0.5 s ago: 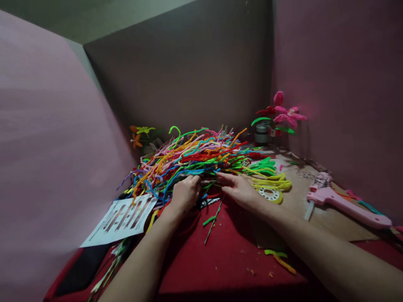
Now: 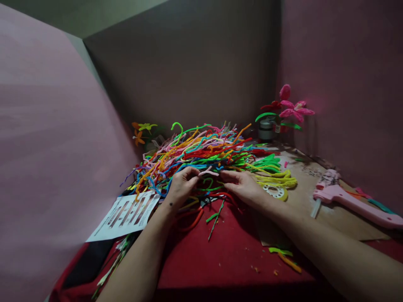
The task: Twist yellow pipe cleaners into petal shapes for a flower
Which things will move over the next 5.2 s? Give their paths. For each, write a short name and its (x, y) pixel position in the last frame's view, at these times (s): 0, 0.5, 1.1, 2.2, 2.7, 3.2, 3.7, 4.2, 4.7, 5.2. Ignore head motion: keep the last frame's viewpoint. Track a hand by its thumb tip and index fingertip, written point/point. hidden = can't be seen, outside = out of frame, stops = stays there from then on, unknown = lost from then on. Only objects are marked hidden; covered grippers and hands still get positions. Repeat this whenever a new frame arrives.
bunch of light pink pipe cleaners: (208, 172) (223, 174) (228, 163) (228, 168) (230, 174) (234, 173) (226, 164) (230, 172) (226, 178) (226, 176)
light pink pipe cleaner: hidden hidden hidden hidden hidden hidden hidden hidden (171, 146) (166, 120)
left hand: (200, 177)/(200, 176) (220, 182)/(221, 182) (207, 175)/(207, 179) (204, 175)/(207, 181) (223, 185)/(224, 195) (217, 190)/(210, 200) (209, 184)/(209, 196) (220, 194)/(219, 205) (172, 161)/(175, 163) (151, 123)/(152, 128)
right hand: (226, 187)/(215, 173) (220, 179)/(214, 184) (244, 151)/(242, 153) (247, 154)/(238, 155) (229, 168)/(229, 169) (250, 152)/(251, 153) (243, 154)/(240, 150) (227, 172)/(222, 175) (222, 176)/(218, 180) (223, 174)/(219, 176)

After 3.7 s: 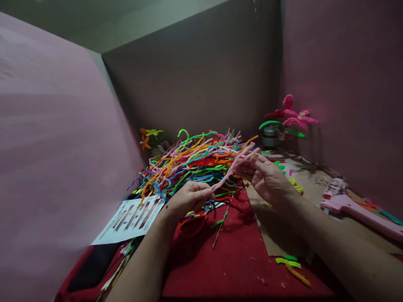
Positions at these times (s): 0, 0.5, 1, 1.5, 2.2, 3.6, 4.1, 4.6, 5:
bunch of light pink pipe cleaners: (232, 170) (235, 179) (232, 184) (232, 182) (236, 188) (236, 190) (236, 190) (240, 172) (254, 176)
light pink pipe cleaner: hidden hidden (178, 152) (175, 127) (197, 159) (177, 114) (187, 107) hidden hidden
orange pipe cleaner: hidden hidden hidden hidden hidden (176, 146) (178, 147) (185, 164) (190, 174)
left hand: (214, 190)/(215, 201) (226, 200)/(224, 211) (179, 166)/(181, 168) (161, 130)/(161, 135) (190, 164)/(194, 169) (182, 117)/(181, 117) (189, 104)/(188, 106) unknown
right hand: (248, 160)/(245, 157) (232, 178)/(228, 182) (228, 182)/(224, 186) (229, 180)/(225, 182) (238, 169)/(233, 177) (234, 175)/(226, 180) (236, 173)/(228, 176) (239, 166)/(236, 166) (254, 157)/(256, 161)

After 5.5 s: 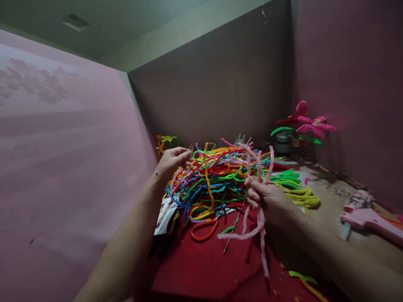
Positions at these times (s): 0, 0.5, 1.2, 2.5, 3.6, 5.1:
bunch of light pink pipe cleaners: (259, 201) (254, 208) (253, 208) (253, 207) (252, 210) (242, 205)
light pink pipe cleaner: hidden hidden hidden (172, 168) (177, 162) (220, 145)
left hand: (195, 155)/(196, 156) (216, 180)/(219, 172) (187, 172)/(189, 173) (170, 165)/(168, 165) (175, 166)/(175, 169) (214, 154)/(215, 157)
right hand: (248, 179)/(247, 185) (247, 182)/(244, 188) (245, 183)/(244, 189) (244, 183)/(242, 189) (244, 184)/(242, 190) (242, 186)/(239, 189)

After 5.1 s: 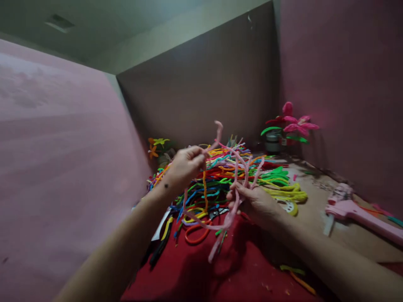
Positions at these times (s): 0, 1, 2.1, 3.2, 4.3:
bunch of light pink pipe cleaners: (235, 204) (228, 199) (215, 193) (217, 196) (235, 210)
left hand: (206, 155)/(207, 158) (231, 177)/(230, 182) (216, 175)/(218, 177) (211, 171)/(211, 173) (239, 188)/(244, 196)
right hand: (234, 185)/(232, 188) (230, 194)/(231, 197) (229, 200)/(237, 212) (226, 225)/(225, 232) (236, 182)/(235, 193)

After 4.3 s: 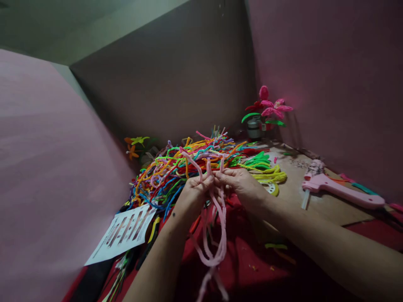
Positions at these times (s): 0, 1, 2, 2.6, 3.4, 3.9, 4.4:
bunch of light pink pipe cleaners: (215, 201) (229, 205) (221, 204) (227, 188) (248, 208) (235, 212) (232, 215)
left hand: (218, 179)/(225, 185) (231, 193)/(244, 220) (234, 181)/(233, 192) (210, 217)/(203, 231) unknown
right hand: (214, 173)/(215, 185) (218, 171)/(216, 173) (232, 141)/(234, 154) (253, 138)/(257, 143) (257, 149)/(267, 155) (237, 161)/(244, 165) (230, 165)/(234, 169)

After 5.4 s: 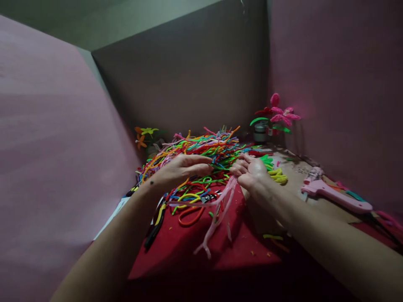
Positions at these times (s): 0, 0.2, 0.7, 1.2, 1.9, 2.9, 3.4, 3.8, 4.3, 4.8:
bunch of light pink pipe cleaners: (227, 195) (232, 184) (221, 178) (200, 183) (202, 184) (210, 183) stops
light pink pipe cleaner: hidden hidden hidden hidden hidden (207, 168) (206, 168) (209, 172) (218, 175) (207, 157)
left hand: (211, 171)/(216, 169) (234, 183)/(234, 194) (202, 189)/(202, 194) (193, 187)/(192, 193) (201, 185)/(202, 184) (183, 176)/(183, 176) (190, 182)/(189, 186) (190, 182)/(190, 187) (198, 191)/(196, 197) (196, 181)/(194, 186)
right hand: (243, 154)/(248, 158) (243, 151)/(247, 156) (254, 149)/(255, 151) (213, 181)/(206, 178) (216, 177)/(216, 179) (230, 156)/(229, 157) (232, 156)/(231, 155) (235, 159)/(233, 155) (242, 156)/(238, 155) (236, 152)/(233, 153)

